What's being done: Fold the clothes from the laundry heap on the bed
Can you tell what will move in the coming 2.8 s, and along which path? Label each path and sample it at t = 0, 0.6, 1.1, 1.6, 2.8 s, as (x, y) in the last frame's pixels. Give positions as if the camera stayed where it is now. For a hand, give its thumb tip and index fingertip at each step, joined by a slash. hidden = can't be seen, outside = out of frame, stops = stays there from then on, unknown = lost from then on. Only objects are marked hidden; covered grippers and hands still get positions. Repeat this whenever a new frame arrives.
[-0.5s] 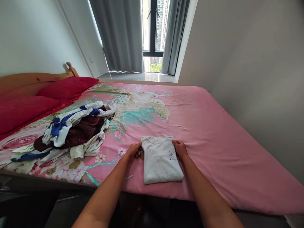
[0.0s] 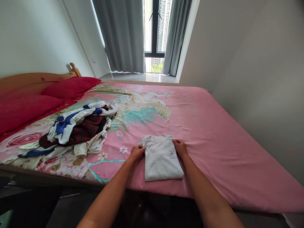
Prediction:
left hand: (147, 147)/(143, 150) (149, 152)/(144, 155) (149, 152)/(146, 157) (151, 166)/(147, 170) (159, 170)/(159, 158)
right hand: (173, 140)/(173, 142) (177, 155)/(177, 158) (180, 168)/(180, 172) unknown

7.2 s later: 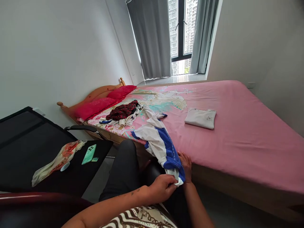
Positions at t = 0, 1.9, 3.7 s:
white and blue long-sleeved shirt: (159, 141) (156, 136) (142, 100)
left hand: (177, 186)/(178, 190) (145, 147)/(147, 144) (114, 77)/(116, 79)
right hand: (180, 161)/(176, 156) (184, 141)/(180, 140) unknown

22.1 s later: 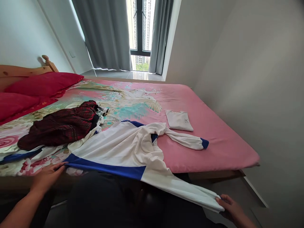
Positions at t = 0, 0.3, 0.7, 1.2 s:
left hand: (65, 164)/(67, 165) (69, 162)/(69, 163) (130, 138)/(132, 135) (162, 121)/(161, 122)
right hand: (216, 197)/(221, 198) (233, 189)/(235, 191) (169, 144)/(168, 140) (158, 152)/(157, 151)

